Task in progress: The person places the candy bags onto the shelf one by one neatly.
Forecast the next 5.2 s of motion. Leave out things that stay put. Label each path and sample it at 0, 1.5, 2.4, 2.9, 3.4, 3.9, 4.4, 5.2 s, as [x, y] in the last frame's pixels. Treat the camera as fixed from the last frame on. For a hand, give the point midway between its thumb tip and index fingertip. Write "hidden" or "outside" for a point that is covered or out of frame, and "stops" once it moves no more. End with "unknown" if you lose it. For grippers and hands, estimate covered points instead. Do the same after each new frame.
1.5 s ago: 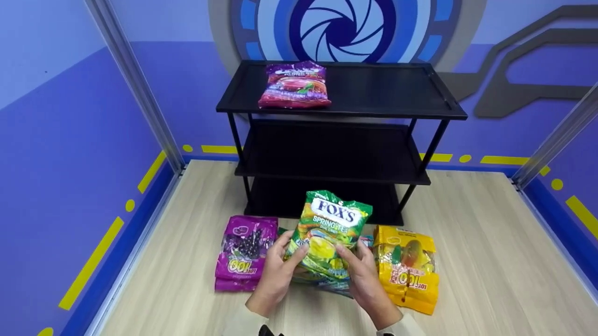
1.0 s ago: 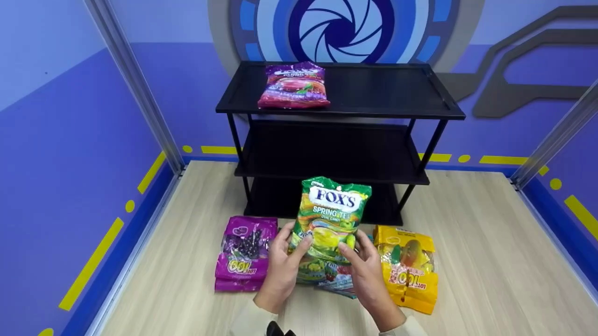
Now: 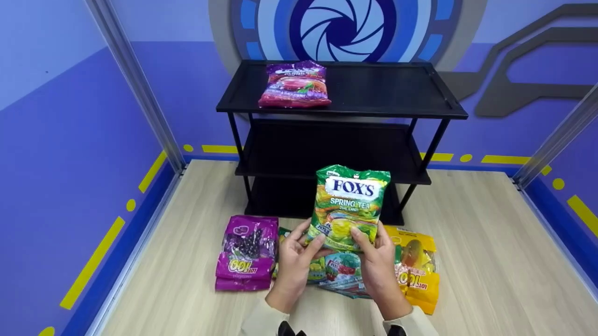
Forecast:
green Fox's Spring Tea candy bag: [349, 208] [361, 176] [365, 149] [368, 136] [372, 123] [373, 115] [375, 108] [374, 100]
left hand: [323, 229] [335, 198] [338, 173] [343, 160] [347, 148] [350, 139] [353, 135] [353, 124]
right hand: [361, 223] [379, 213] [387, 188] [391, 176] [395, 162] [397, 152] [401, 142] [401, 127]

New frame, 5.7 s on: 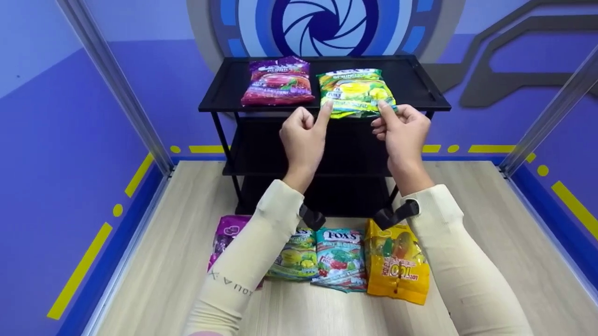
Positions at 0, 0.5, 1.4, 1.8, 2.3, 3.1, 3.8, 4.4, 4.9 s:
green Fox's Spring Tea candy bag: [355, 91] [353, 88] [351, 80] stops
left hand: [326, 120] [366, 122] [363, 115] [363, 117] [364, 117] [367, 154] [364, 205] [372, 242] [379, 257]
right hand: [384, 113] [381, 108] [388, 139] [372, 194] [381, 231] [385, 237] [386, 237] [386, 237] [393, 234]

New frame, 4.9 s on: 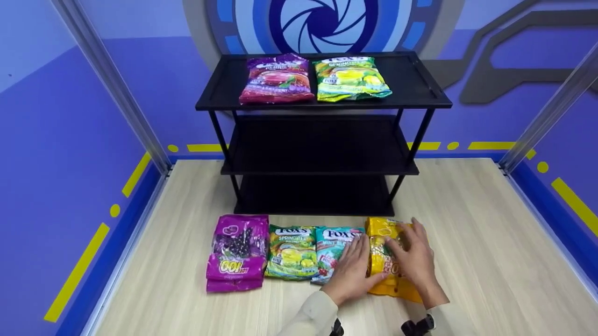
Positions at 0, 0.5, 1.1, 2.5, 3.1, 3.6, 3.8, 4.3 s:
yellow Lot 100 candy bag: [392, 259] [397, 259] [397, 258] [401, 255] [398, 247] [390, 244] [386, 242] [383, 235]
right hand: [394, 232] [425, 238] [421, 246] [429, 243] [430, 235] [421, 231] [421, 228] [414, 234]

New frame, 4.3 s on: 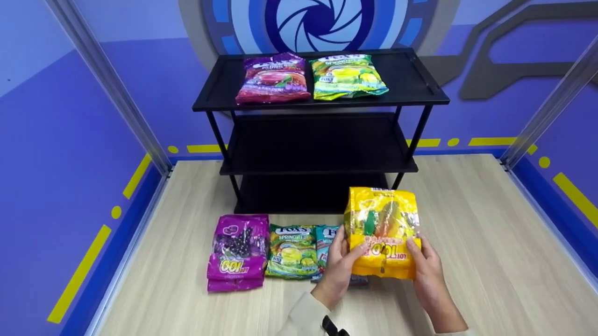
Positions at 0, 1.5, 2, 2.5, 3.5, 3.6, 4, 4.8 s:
yellow Lot 100 candy bag: [382, 232] [381, 200] [375, 193] [374, 190] [375, 178] [374, 177] [372, 172] [370, 165]
left hand: [357, 234] [357, 219] [353, 214] [351, 210] [352, 196] [351, 195] [348, 191] [346, 201]
right hand: [414, 232] [403, 210] [398, 203] [398, 201] [399, 214] [400, 213] [396, 203] [395, 192]

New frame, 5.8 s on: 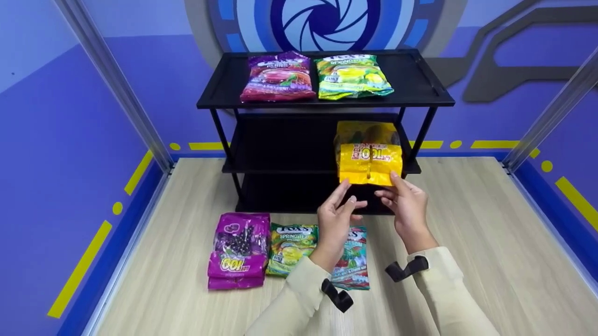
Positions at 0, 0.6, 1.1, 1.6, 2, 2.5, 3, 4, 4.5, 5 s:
left hand: [354, 191] [351, 186] [345, 191] [307, 199] [264, 210] [229, 226] [219, 232] [225, 240] stops
right hand: [392, 177] [389, 173] [389, 171] [389, 170] [389, 170] [387, 174] [383, 187] [371, 210] [365, 214] [365, 216]

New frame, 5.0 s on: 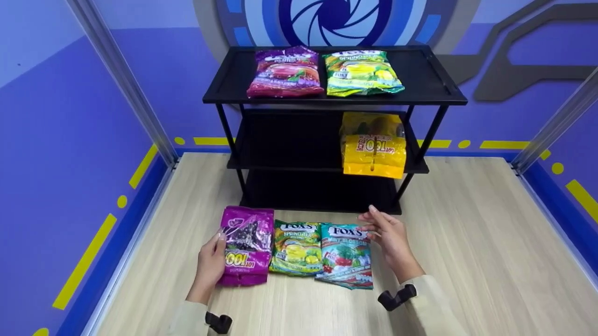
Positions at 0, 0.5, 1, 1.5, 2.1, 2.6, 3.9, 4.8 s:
purple Lot 100 candy bag: [245, 245] [246, 243] [254, 237] [268, 232] [282, 227] [293, 218] [302, 199] [297, 185]
left hand: [226, 236] [226, 232] [232, 226] [243, 220] [254, 214] [266, 210] [281, 213] [281, 201]
right hand: [370, 215] [369, 217] [362, 218] [345, 220] [324, 222] [316, 220] [322, 201] [322, 197]

